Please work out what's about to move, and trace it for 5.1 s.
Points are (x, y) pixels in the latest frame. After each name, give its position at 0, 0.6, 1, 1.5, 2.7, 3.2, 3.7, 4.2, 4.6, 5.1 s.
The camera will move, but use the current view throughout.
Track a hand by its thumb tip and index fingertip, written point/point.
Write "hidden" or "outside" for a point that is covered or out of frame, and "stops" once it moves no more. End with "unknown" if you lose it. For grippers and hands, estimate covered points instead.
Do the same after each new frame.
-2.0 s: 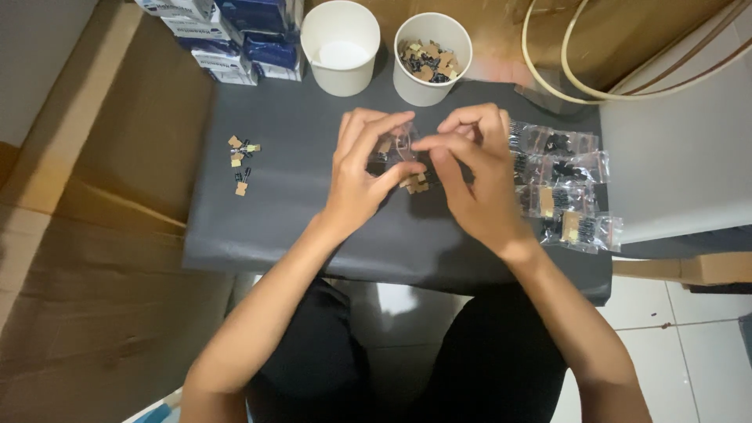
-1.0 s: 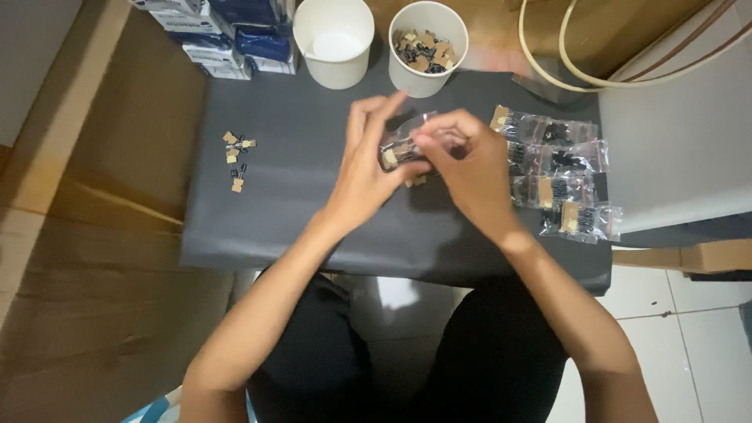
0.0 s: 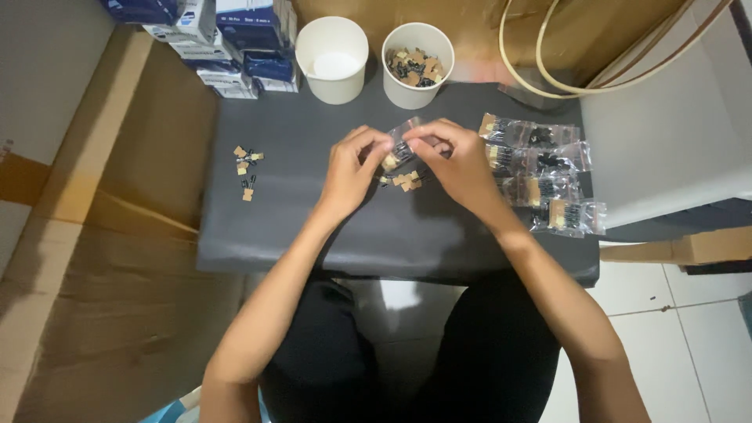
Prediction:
small clear zip bag: (401, 145) (393, 147) (393, 148) (393, 149) (381, 146) (389, 149) (391, 156) (386, 153) (385, 152) (385, 146)
left hand: (393, 147)/(395, 148) (379, 139)/(392, 143) (383, 142)/(393, 142) (409, 173)/(404, 128) (402, 163)/(392, 125) (407, 165)/(397, 128) (410, 167)/(405, 134) (404, 160)/(399, 127) stops
right hand: (411, 145)/(407, 138) (406, 154)/(404, 144) (399, 157)/(396, 148) (413, 167)/(383, 153) (433, 156)/(435, 149) (415, 144)/(413, 140) (408, 151)/(403, 147) (401, 156)/(393, 151) (404, 152)/(395, 144) (412, 140)/(401, 132)

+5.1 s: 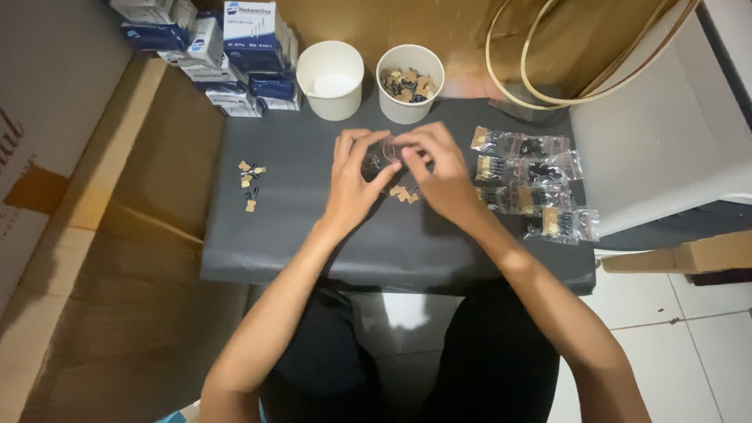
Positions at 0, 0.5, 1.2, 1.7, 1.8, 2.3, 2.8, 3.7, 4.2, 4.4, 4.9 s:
small black component with tan tab: hidden hidden (415, 163) (396, 147) (392, 147) (388, 156) hidden hidden hidden hidden hidden
right hand: (405, 150)/(394, 143) (422, 197)/(418, 183) (421, 161)/(425, 162) (411, 142)/(413, 140) (408, 143)/(409, 143) (401, 152)/(404, 150) (399, 150)/(402, 148) (400, 152)/(390, 155) (397, 156)/(383, 150) stops

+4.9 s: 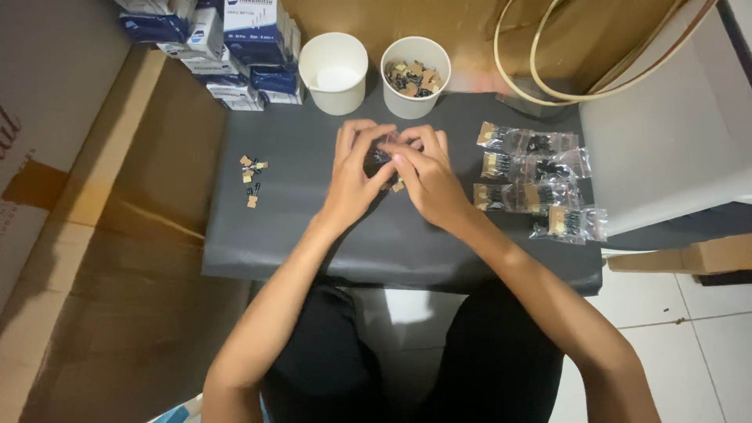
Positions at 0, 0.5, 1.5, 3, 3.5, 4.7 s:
small clear zip bag: (381, 150) (373, 142) (357, 151) (388, 152) (391, 154) (394, 149)
small black component with yellowish tab: (403, 177) (403, 177) (396, 163) (395, 148) (389, 154) (398, 148)
left hand: (400, 161)/(394, 129) (393, 153)/(382, 116) (340, 125)/(370, 110) (405, 165)/(395, 127) (409, 169)/(401, 131) (386, 146)/(385, 143)
right hand: (394, 156)/(382, 150) (421, 140)/(416, 124) (408, 167)/(400, 162) (405, 150)/(414, 146) (404, 152)/(406, 150) (413, 146)/(419, 144)

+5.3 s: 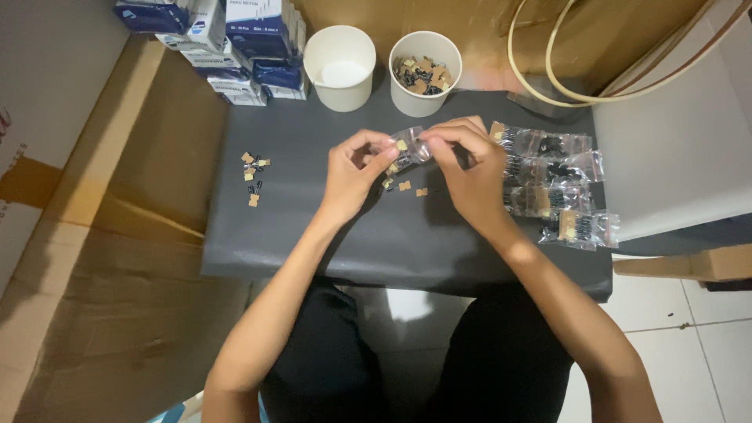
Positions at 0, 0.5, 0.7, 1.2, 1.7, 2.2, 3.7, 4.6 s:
small clear zip bag: (403, 150) (401, 161) (398, 163) (408, 147) (403, 171) (396, 169) (401, 135) (386, 152)
left hand: (400, 152)/(395, 144) (401, 153)/(400, 151) (400, 151)/(399, 148) (406, 163)/(402, 155) (401, 153)/(401, 149) (398, 148)/(400, 157) (374, 134)/(379, 129) (410, 165)/(406, 129)
right hand: (428, 137)/(424, 139) (407, 153)/(408, 143) (405, 151)/(407, 137) (420, 138)/(428, 125) (405, 159)/(406, 145) (407, 165)/(403, 158) (423, 137)/(413, 129) (408, 158)/(391, 158)

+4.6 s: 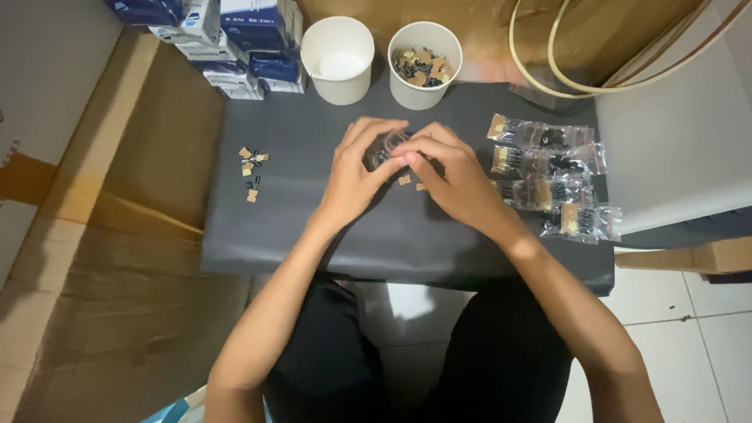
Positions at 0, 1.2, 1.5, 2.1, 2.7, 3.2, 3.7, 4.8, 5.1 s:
small clear zip bag: (387, 147) (378, 144) (377, 144) (378, 141) (391, 148) (395, 153) (395, 159) (403, 134) (409, 136)
small black component with tan tab: (404, 180) hidden hidden (432, 138) (396, 145) hidden hidden hidden hidden
left hand: (412, 160)/(407, 123) (404, 154)/(396, 123) (404, 158)/(397, 127) (406, 151)/(397, 116) (412, 159)/(405, 124) (418, 163)/(414, 126) (420, 164)/(418, 131) (387, 131)/(389, 136) (392, 137)/(395, 131)
right hand: (409, 153)/(392, 153) (397, 188)/(393, 174) (399, 181)/(402, 176) (422, 140)/(430, 134) (413, 145)/(415, 140) (407, 149)/(413, 149) (404, 152)/(409, 150) (424, 134)/(423, 130) (425, 142)/(435, 135)

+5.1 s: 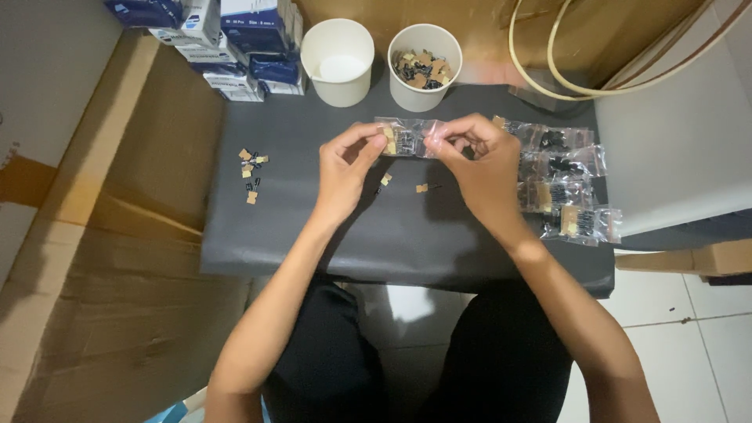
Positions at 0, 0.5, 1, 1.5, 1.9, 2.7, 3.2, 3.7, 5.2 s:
small clear zip bag: (409, 137) (414, 142) (408, 148) (403, 154) (410, 154) (397, 167) (391, 142) (394, 147) (387, 156)
small black component with tan tab: (422, 188) (422, 188) (422, 188) (422, 188) (422, 188) (422, 188) (422, 188) (424, 175) (410, 151)
left hand: (392, 138)/(395, 132) (393, 142)/(396, 121) (387, 136)/(385, 132) (388, 137)/(392, 133) (391, 143)/(388, 139) (423, 184)/(417, 147) (407, 157)/(394, 124) (410, 164)/(397, 129) (409, 169)/(398, 133)
right hand: (424, 143)/(434, 136) (431, 138)/(431, 129) (421, 145)/(421, 138) (411, 157)/(412, 149) (423, 146)/(421, 144) (418, 163)/(420, 133) (437, 190)/(437, 177) (436, 181)/(441, 180) (419, 154)/(426, 154)

